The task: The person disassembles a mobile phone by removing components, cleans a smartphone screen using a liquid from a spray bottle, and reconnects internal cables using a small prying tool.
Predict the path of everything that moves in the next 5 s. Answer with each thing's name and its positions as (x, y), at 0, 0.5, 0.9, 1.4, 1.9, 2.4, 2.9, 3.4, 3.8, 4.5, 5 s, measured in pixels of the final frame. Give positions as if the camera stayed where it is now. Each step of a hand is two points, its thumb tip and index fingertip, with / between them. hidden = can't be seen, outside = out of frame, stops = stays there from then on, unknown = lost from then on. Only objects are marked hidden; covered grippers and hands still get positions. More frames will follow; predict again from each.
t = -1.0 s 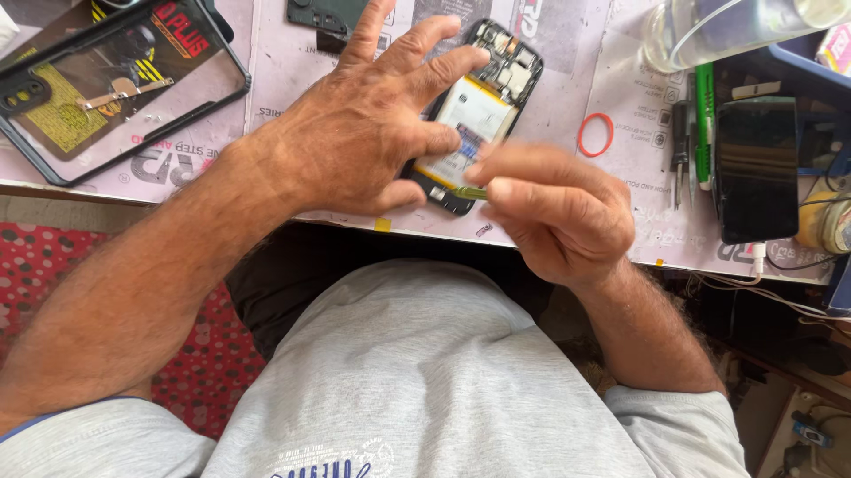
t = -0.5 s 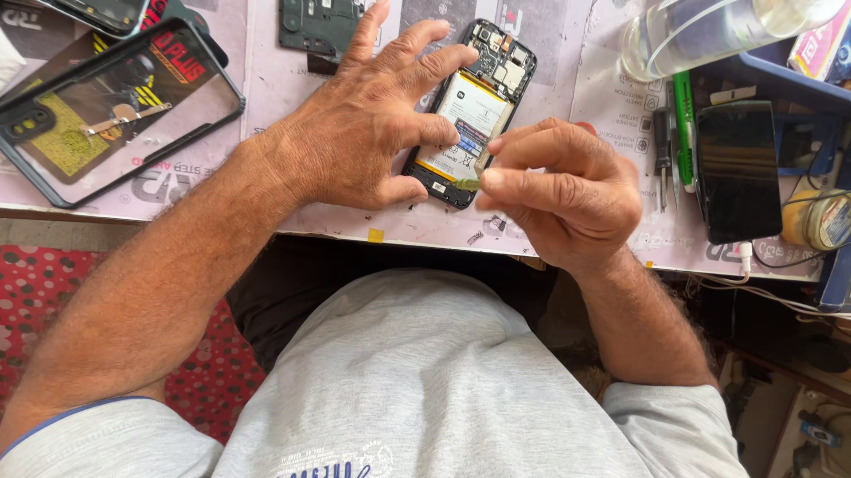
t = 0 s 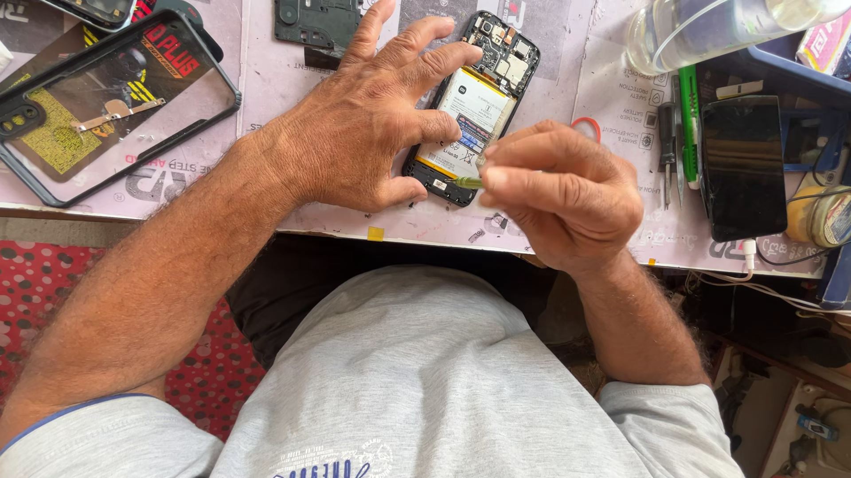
green precision screwdriver: (477, 183) (477, 182) (477, 183) (476, 183) (479, 182) (479, 180) (498, 154) (573, 87) (577, 100) (616, 106) (642, 142)
left hand: (422, 192)/(445, 151) (419, 169)/(441, 135) (421, 129)/(445, 121) (417, 135)/(443, 129) (418, 135)/(441, 126) (417, 139)/(445, 130) (424, 172)/(437, 150) (333, 72)/(318, 75) (316, 92)/(319, 95) (416, 175)/(429, 109) (419, 183)/(437, 113)
right hand: (481, 197)/(485, 172) (482, 197)/(487, 172) (484, 200)/(491, 178) (480, 196)/(487, 173) (480, 200)/(492, 171) (483, 198)/(492, 173) (513, 164)/(533, 129) (589, 96)/(635, 50) (595, 101)/(640, 65) (605, 120)/(629, 77) (686, 136)/(621, 136)

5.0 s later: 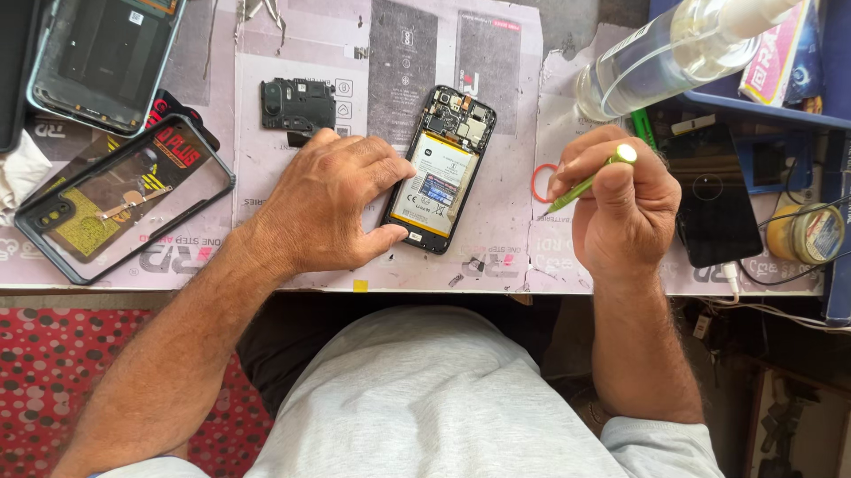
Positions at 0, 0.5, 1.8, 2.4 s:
green precision screwdriver: (582, 186) (593, 200) (529, 177) (529, 177)
left hand: (399, 233)/(408, 171) (392, 239)/(407, 198) (395, 227)/(415, 188) (396, 225)/(417, 187)
right hand: (619, 178)/(571, 179) (589, 211)/(571, 204) (637, 171)/(638, 157) (640, 198)/(657, 185)

